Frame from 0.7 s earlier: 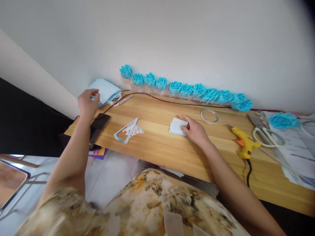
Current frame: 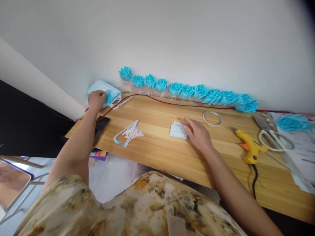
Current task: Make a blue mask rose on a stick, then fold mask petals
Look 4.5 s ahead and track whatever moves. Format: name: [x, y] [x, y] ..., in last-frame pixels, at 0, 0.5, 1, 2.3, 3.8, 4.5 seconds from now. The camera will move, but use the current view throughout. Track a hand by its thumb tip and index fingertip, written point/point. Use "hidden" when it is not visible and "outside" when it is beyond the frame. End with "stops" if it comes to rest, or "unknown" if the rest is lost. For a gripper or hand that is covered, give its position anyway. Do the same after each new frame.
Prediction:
small folded mask piece: [179, 130] [179, 130] [179, 130] [179, 130] [179, 130] [175, 125]
blue face mask: [105, 91] [78, 81] [183, 127] [197, 141] stops
blue face mask: hidden [105, 93] [105, 93] [105, 93] [147, 112] hidden
left hand: [104, 94]/[105, 95] [79, 82]/[74, 82] [167, 132]/[166, 117] [160, 122]/[163, 115] [129, 105]/[133, 105] [174, 133]/[177, 131]
right hand: [184, 126]/[184, 119] [193, 121]/[190, 114] [185, 135]/[184, 127] [186, 133]/[180, 126] [178, 123]/[176, 113] unknown

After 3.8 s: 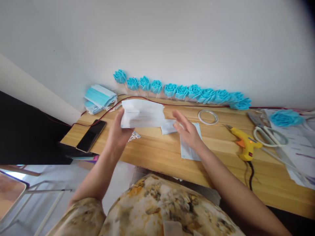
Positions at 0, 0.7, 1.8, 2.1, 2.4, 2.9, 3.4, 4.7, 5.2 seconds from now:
small folded mask piece: [169, 127] [171, 125] [161, 118] stops
blue face mask: [191, 142] [191, 142] hidden hidden [170, 142] hidden hidden hidden hidden
blue face mask: [143, 114] hidden [191, 143] [178, 137] [180, 138] [174, 138] [175, 144] [174, 140] [174, 140]
blue face mask: [100, 96] [100, 96] [100, 96] [100, 96] [100, 96] [100, 96] [100, 96] [99, 93] [80, 87]
left hand: [123, 108]/[127, 107] [170, 134]/[173, 132] [181, 132]/[180, 115] [181, 128]/[177, 119] [179, 128]/[175, 117] [179, 129]/[176, 120] [179, 134]/[179, 119] [108, 100]/[105, 101] [80, 88]/[80, 88]

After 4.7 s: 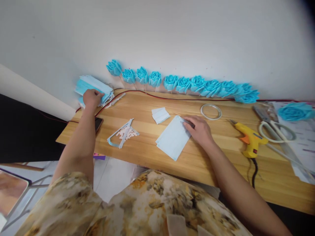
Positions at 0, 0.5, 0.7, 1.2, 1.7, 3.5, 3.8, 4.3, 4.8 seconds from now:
blue face mask: [93, 88] [69, 81] [91, 95] [186, 153] [178, 137] [174, 140] [174, 140] [174, 140] hidden
blue face mask: hidden [96, 91] [96, 91] [96, 91] [96, 91] hidden [132, 107] [199, 140] [182, 141]
left hand: [104, 95]/[100, 96] [69, 82]/[69, 82] unknown
right hand: [185, 122]/[181, 118] [189, 119]/[186, 114] [198, 116]/[197, 104] [186, 133]/[181, 114] [189, 133]/[192, 115] [185, 133]/[182, 129] [197, 127]/[180, 116] [192, 135]/[189, 130] [195, 130]/[198, 117]

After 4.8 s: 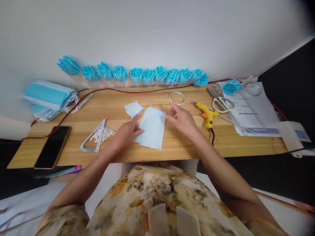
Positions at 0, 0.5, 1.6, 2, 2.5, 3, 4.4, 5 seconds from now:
small folded mask piece: [133, 109] [133, 109] [133, 109] [134, 109] [135, 108] [154, 121] [154, 123] [154, 127]
blue face mask: [153, 128] [152, 131] [154, 112] [156, 108] [176, 108] [178, 107] [127, 108] [126, 110]
left hand: [142, 131]/[142, 115] [143, 127]/[140, 110] [157, 117]/[152, 111] [147, 104]/[146, 100] [134, 116]/[135, 112] [152, 111]/[155, 111] [122, 109]/[116, 96] [114, 103]/[111, 93]
right hand: [166, 117]/[167, 105] [155, 120]/[156, 117] [155, 116]/[154, 107] [163, 110]/[162, 106] [178, 107]/[177, 105] [183, 106]/[180, 105] [158, 120]/[158, 120] [158, 115]/[155, 111]

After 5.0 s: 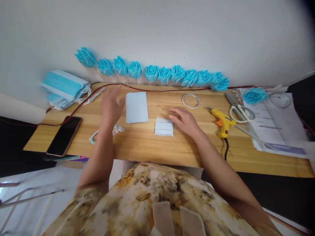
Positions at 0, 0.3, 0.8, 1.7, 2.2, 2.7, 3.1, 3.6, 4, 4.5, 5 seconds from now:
left hand: [126, 99]/[124, 89] [116, 118]/[115, 112] [113, 129]/[113, 121] [170, 128]/[161, 128] [169, 116]/[161, 122] [165, 111]/[163, 118] [168, 118]/[160, 119] [165, 112]/[160, 118] [167, 116]/[160, 121] [171, 123]/[164, 128] [170, 121]/[170, 119]
right hand: [169, 117]/[166, 112] [173, 113]/[169, 111] [179, 111]/[173, 112] [165, 125]/[161, 114] [163, 117]/[159, 103] unknown

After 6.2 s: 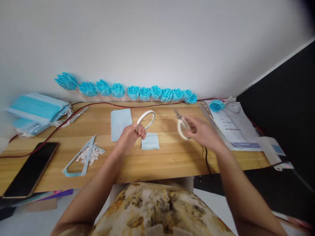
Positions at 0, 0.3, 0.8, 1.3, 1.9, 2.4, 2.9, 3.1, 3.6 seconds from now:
thin white tape roll: [146, 121] [152, 126] [154, 131] [154, 128] [146, 122] [148, 123] [149, 124] [149, 126] [155, 129]
white-handled scissors: [183, 124] [166, 130] [166, 130] [166, 130] [166, 130] [179, 129] [168, 150] [164, 155] [160, 148]
left hand: [139, 122]/[140, 134] [144, 127]/[141, 140] [149, 135]/[152, 141] [146, 133]/[149, 141] [139, 123]/[147, 131] [140, 124]/[149, 133] [141, 126]/[151, 134] [141, 128]/[151, 134] [150, 139]/[153, 140]
right hand: [189, 129]/[185, 118] [170, 124]/[165, 120] [161, 127]/[155, 130] [165, 122]/[156, 122] [177, 131]/[175, 124] [177, 135]/[176, 122] [196, 162]/[163, 147] [187, 168]/[156, 155] [176, 156]/[152, 149]

